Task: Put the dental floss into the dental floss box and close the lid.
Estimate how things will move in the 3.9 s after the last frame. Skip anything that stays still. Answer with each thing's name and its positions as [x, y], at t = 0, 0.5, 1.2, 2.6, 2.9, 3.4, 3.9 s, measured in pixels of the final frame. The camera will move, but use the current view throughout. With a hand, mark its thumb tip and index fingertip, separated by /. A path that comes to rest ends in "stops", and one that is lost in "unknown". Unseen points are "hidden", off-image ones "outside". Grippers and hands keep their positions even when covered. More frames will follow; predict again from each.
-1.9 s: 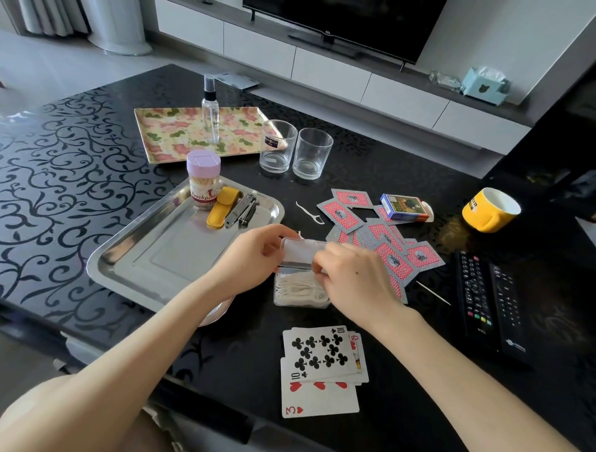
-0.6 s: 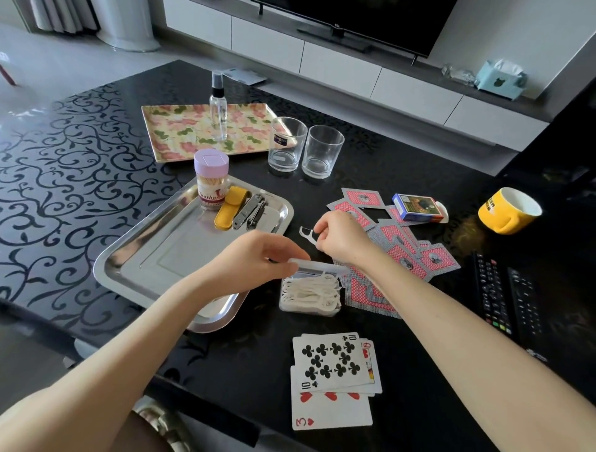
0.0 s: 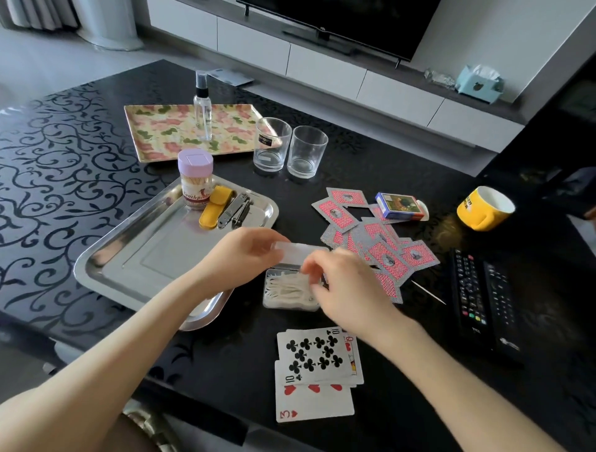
clear plastic dental floss box: [291, 281] [298, 286] [306, 293] [302, 281] [299, 281] [298, 281] [293, 281]
left hand: [281, 250]/[293, 246] [295, 251]/[304, 258] [297, 288]/[307, 278] [300, 229]/[296, 248] [298, 226]/[301, 243] [294, 224]/[298, 239] [291, 225]/[295, 239]
right hand: [314, 275]/[299, 267] [312, 300]/[314, 282] [317, 294]/[329, 257] [317, 300]/[319, 273] [298, 294]/[302, 269] [309, 270]/[305, 271] [301, 261]/[301, 262]

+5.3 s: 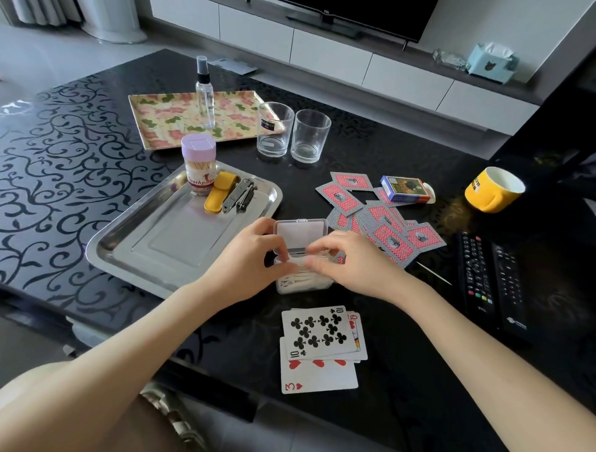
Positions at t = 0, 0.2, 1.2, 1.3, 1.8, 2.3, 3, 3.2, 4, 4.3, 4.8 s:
small bunch of white floss picks: hidden hidden hidden hidden hidden hidden [307, 257] [305, 252] [297, 229] [296, 235] [305, 252]
left hand: [299, 265]/[287, 260] [296, 256]/[287, 258] [300, 259]/[301, 252] [300, 262]/[301, 254] [299, 263]/[299, 258] [303, 282]/[305, 255] [300, 273]/[299, 250] [307, 259]/[299, 258] [314, 245]/[318, 247] [315, 237]/[318, 250] [273, 223]/[278, 242]
right hand: [302, 256]/[304, 255] [309, 255]/[304, 248] [331, 248]/[320, 244] [337, 248]/[322, 238] [331, 256]/[317, 249] [317, 279]/[313, 245] [317, 250]/[311, 247] [307, 247]/[304, 243] [316, 241]/[309, 227] [311, 246]/[304, 245] [317, 248]/[315, 246]

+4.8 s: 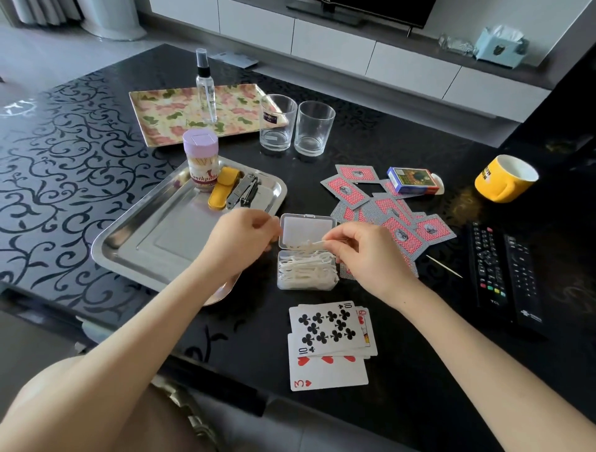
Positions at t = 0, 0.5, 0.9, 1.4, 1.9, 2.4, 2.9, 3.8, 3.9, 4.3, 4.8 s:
clear plastic dental floss box: [307, 256] [304, 254] [308, 253] [312, 250] [316, 247] [314, 246] [321, 244] [325, 248] [325, 248] [325, 248] [310, 248]
small bunch of white floss picks: [309, 245] [301, 249] [308, 250] [313, 251] [317, 248] [322, 246] [326, 243] [335, 213] [335, 213] [342, 221] [308, 242]
left hand: [276, 218]/[281, 237] [292, 258]/[291, 250] [290, 249]/[298, 244] [283, 248]/[295, 246] [313, 259]/[316, 254] [309, 246]/[315, 245] [324, 257]/[317, 243] [317, 241]/[317, 240] [329, 241]/[324, 240] [289, 221]/[309, 218] [298, 256]/[297, 249]
right hand: [321, 241]/[319, 239] [312, 246]/[304, 237] [319, 249]/[317, 243] [320, 257]/[317, 247] [334, 271]/[330, 254] [332, 250]/[335, 254] [332, 237]/[333, 239] [322, 220]/[323, 227] [325, 218]/[325, 228] [331, 235]/[346, 243] [310, 257]/[301, 234]

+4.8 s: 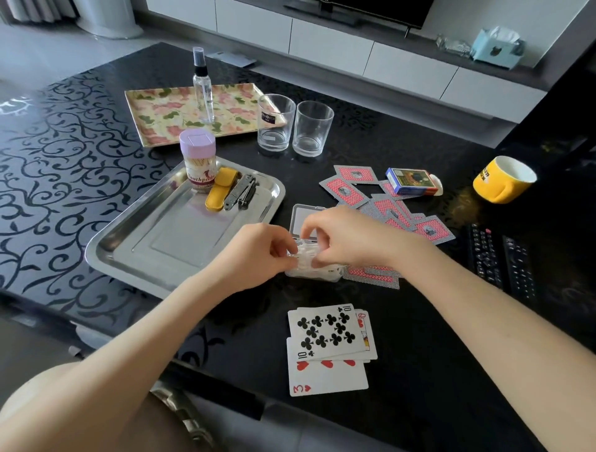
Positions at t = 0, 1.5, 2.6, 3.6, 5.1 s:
small bunch of white floss picks: [307, 245] [323, 248] [353, 234] hidden [329, 247]
left hand: [297, 260]/[296, 252] [304, 251]/[313, 229] [305, 249]/[313, 233] [305, 248]/[307, 236] [313, 262]/[308, 245]
right hand: [309, 261]/[300, 237] [331, 248]/[330, 245] [372, 220]/[363, 216] [335, 227]/[324, 229] [344, 241]/[345, 236]

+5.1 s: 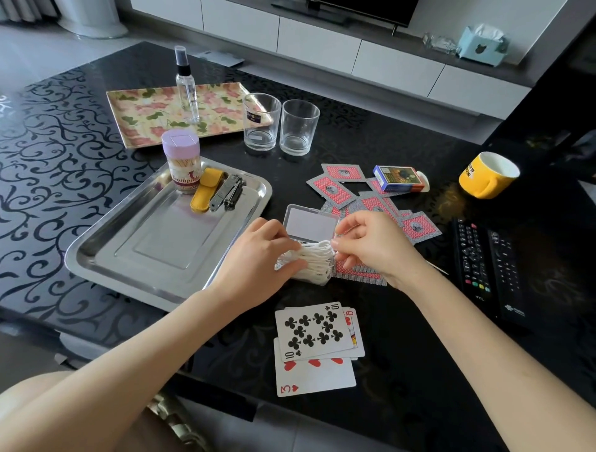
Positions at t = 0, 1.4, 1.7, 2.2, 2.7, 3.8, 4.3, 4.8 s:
left hand: [304, 261]/[299, 245] [275, 251]/[288, 220] [298, 256]/[296, 227] [303, 254]/[297, 230] [287, 241]/[294, 233] [286, 254]/[282, 221] [285, 256]/[294, 227] [296, 274]/[291, 254]
right hand: [335, 240]/[335, 235] [322, 212]/[314, 216] [326, 248]/[325, 229] [330, 245]/[325, 244] [320, 261]/[321, 243] [343, 241]/[333, 233] [337, 253]/[336, 246] [338, 277]/[335, 270]

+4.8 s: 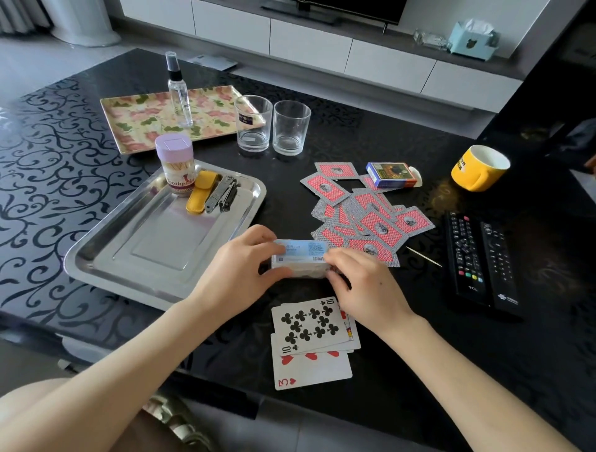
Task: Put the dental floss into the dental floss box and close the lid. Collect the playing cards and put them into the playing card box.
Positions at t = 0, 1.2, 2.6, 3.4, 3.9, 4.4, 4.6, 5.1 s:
clear plastic dental floss box: [301, 257] [303, 258] [171, 207] [138, 213] stops
white dental floss pick: hidden hidden hidden hidden [314, 181] [322, 184] [304, 198] [295, 198]
pile of red-backed playing cards: [372, 224] [372, 224] [372, 224] [347, 241] [367, 259] [374, 262] [374, 262] [380, 258]
red-backed playing card: [324, 188] [324, 188] [324, 188] [305, 191] [315, 236] [346, 217] stops
left hand: [289, 271]/[284, 252] [302, 275]/[285, 266] [174, 216]/[157, 193] [238, 193]/[243, 183] [294, 178]/[296, 173] [303, 190]/[323, 190] [274, 218]/[306, 217] [339, 247]/[330, 248]
right hand: [331, 273]/[328, 266] [316, 269]/[310, 239] [232, 224]/[222, 220] [306, 199]/[323, 180] [315, 252]/[318, 233] [342, 190]/[323, 180] [347, 198]/[329, 177] [365, 237]/[380, 203]

